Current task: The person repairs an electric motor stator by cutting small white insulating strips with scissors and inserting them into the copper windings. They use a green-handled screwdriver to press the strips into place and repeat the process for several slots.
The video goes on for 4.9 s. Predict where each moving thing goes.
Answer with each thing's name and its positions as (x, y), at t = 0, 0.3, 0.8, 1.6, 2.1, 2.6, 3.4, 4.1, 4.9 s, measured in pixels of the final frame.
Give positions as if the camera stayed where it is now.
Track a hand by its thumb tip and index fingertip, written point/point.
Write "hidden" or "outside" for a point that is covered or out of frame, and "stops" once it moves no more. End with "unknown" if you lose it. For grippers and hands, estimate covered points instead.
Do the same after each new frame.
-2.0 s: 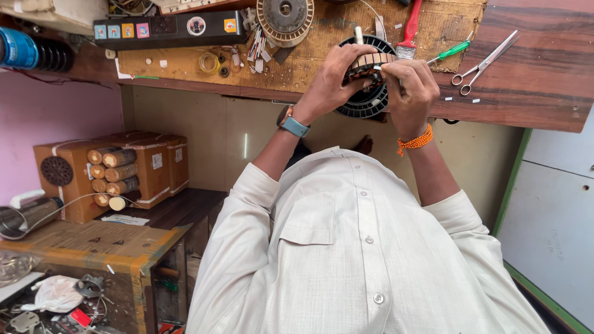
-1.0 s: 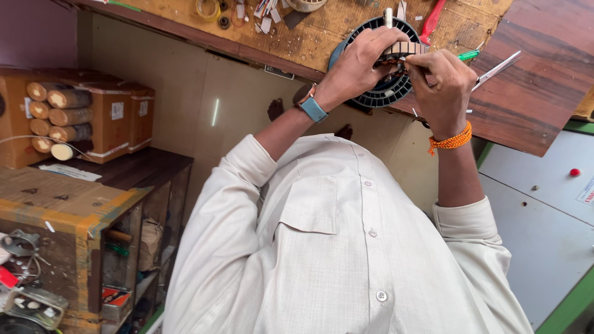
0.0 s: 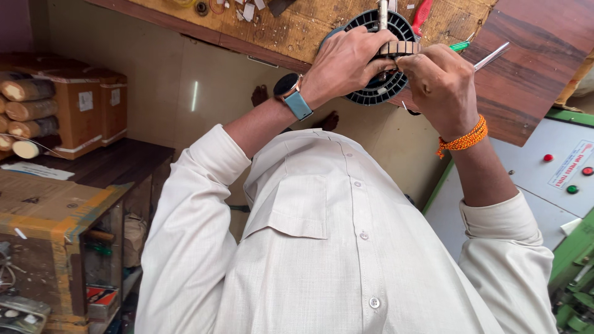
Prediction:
copper-wound motor stator with shaft: (395, 52) (397, 53) (394, 52) (367, 82) (371, 84) (372, 88) (386, 57) (380, 54) (385, 53)
left hand: (391, 65)/(393, 43) (390, 64)/(385, 43) (387, 66)/(388, 46) (365, 92)/(362, 66) (369, 92)/(363, 69) (372, 99)/(364, 75) (375, 57)/(383, 33) (369, 65)/(388, 35) (377, 63)/(400, 29)
right hand: (409, 67)/(405, 64) (398, 71)/(394, 60) (398, 69)/(393, 62) (366, 95)/(378, 69) (371, 94)/(380, 71) (377, 97)/(386, 68) (391, 71)/(405, 40) (379, 75)/(383, 58) (398, 75)/(393, 62)

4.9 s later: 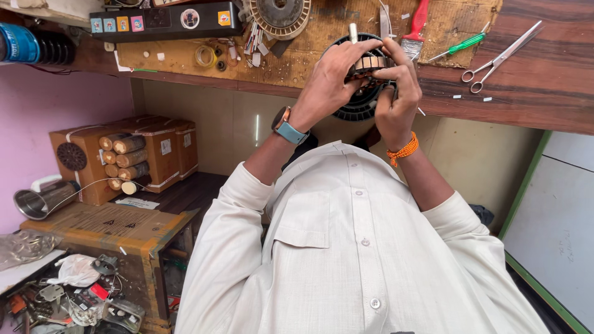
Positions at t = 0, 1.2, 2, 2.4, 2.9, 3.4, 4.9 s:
copper-wound motor stator with shaft: (369, 70) (353, 91) (363, 83) (367, 80) (349, 86) (342, 86) (352, 87)
green-handled screwdriver: (463, 45) (463, 45) (459, 49) (462, 38) (406, 68) (383, 49) (422, 54)
left hand: (365, 80)/(375, 48) (355, 89)/(357, 66) (352, 83)/(350, 72) (354, 87)/(351, 68) (358, 87)/(356, 62) (366, 83)/(362, 59) (365, 82)/(361, 54)
right hand: (390, 86)/(379, 76) (431, 47)/(427, 38) (449, 40)/(476, 19) (453, 43)/(481, 5) (386, 80)/(422, 30) (365, 63)/(394, 18) (409, 53)/(445, 24)

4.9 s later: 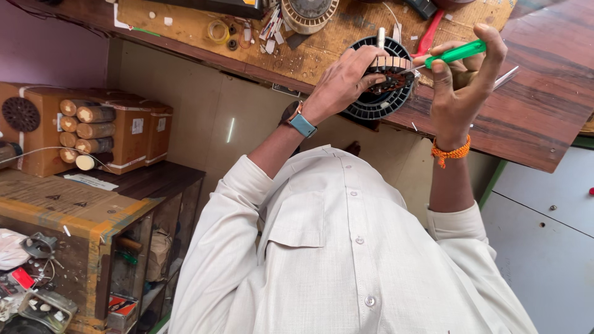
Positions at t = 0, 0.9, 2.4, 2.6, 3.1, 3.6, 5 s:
copper-wound motor stator with shaft: (388, 72) (320, 80) stops
green-handled screwdriver: (453, 55) (463, 53) hidden hidden hidden hidden (444, 45)
left hand: (383, 81)/(384, 54) (370, 74)/(364, 36) (246, 66)/(241, 55) (266, 104)/(269, 104) (314, 156)/(317, 153) (369, 105)/(370, 91) (456, 201)/(464, 187)
right hand: (437, 55)/(476, 33) (448, 57)/(480, 42) (403, 167)/(399, 163) (378, 195)/(376, 190) (343, 237)/(343, 233) (310, 243)/(310, 238) (388, 265)/(405, 267)

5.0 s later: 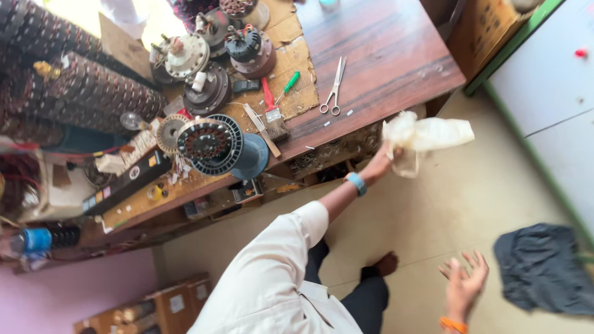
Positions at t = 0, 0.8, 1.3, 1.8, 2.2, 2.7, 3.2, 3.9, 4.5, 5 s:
cream plastic bag: (422, 136) outside outside (374, 16) (379, 8) (391, 8) (397, 11) (406, 8) stops
red-handled paintbrush: (271, 108) (271, 108) (271, 108) (271, 108) (271, 108) (266, 101) (299, 41) (310, 6) stops
wooden-handled knife: (262, 130) (262, 130) (262, 130) (262, 130) (262, 130) (287, 92) (319, 45) (341, 33) stops
thin white wire: hidden (238, 96) (238, 96) (238, 96) (238, 96) (238, 96) (238, 96) (238, 96) (224, 62) (236, 99)
left hand: (409, 145)/(412, 132) (337, 22)/(346, 12) (308, 32)/(313, 35) (300, 116)/(286, 103) (285, 126)/(256, 107) (278, 105)/(242, 102) (303, 4)/(290, 42) (254, 97)/(236, 77) (203, 38)/(177, 45) (108, 133)/(91, 139)
right hand: (455, 261)/(481, 252) (381, 38)/(406, 18) (302, 1)/(297, 5) (364, 8)/(361, 17) outside/(352, 6) outside outside outside/(369, 3) outside/(364, 1) outside

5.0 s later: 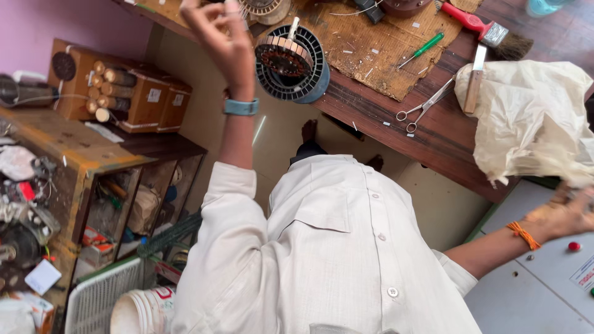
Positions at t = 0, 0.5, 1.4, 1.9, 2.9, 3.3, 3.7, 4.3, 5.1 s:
copper-wound motor stator with shaft: (284, 56) (284, 56) (284, 56) (273, 65) (371, 95) stops
blue-black plastic spool: (293, 74) (293, 74) (282, 81) (269, 77) (359, 101) stops
steel scissors: (428, 104) (428, 104) (428, 104) (428, 104) (428, 104) (428, 104) (421, 112) (419, 146) (417, 199)
cream plastic bag: (527, 116) (508, 127) stops
white insulating paper piece: hidden hidden hidden hidden hidden hidden (346, 46) (317, 65) (263, 102)
left hand: (232, 7)/outside (230, 40)/(234, 39) (252, 67)/(271, 66) (244, 67)/(263, 58) (343, 69)/(345, 72) (376, 54)/(377, 38) (354, 44)/(349, 39) (298, 67)/(302, 63) (254, 98)/(263, 95)
right hand: (587, 187)/outside (593, 230)/outside (377, 88)/(375, 79) (302, 91)/(313, 72) (440, 81)/(438, 73) (430, 150)/(427, 145) (414, 143)/(409, 140) (414, 143)/(426, 139) (390, 221)/(398, 212)

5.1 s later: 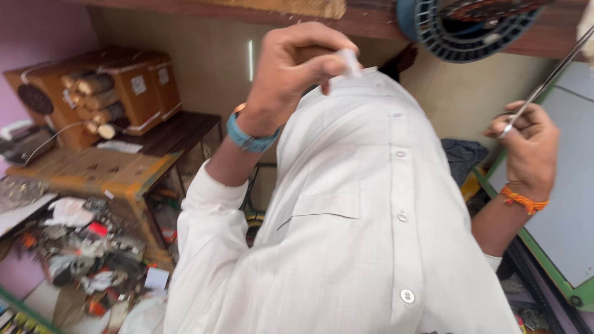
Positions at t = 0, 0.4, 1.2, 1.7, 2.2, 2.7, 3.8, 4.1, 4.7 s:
steel scissors: (538, 91) (467, 25) (486, 19) (488, 8) outside outside outside (470, 3) (470, 4)
white insulating paper piece: (349, 63) outside outside outside (495, 13) (476, 34) (483, 10) outside outside
left hand: (337, 64)/(344, 52) outside outside outside (491, 22)/outside (472, 40)/(478, 23) (481, 3)/outside outside outside
right hand: (498, 126)/(507, 113) (429, 97)/(428, 49) (449, 101)/(432, 52) (449, 85)/(441, 60) (510, 24)/outside (475, 40)/(497, 16) (485, 35)/(497, 4) (434, 104)/(423, 63) (445, 93)/(437, 70)

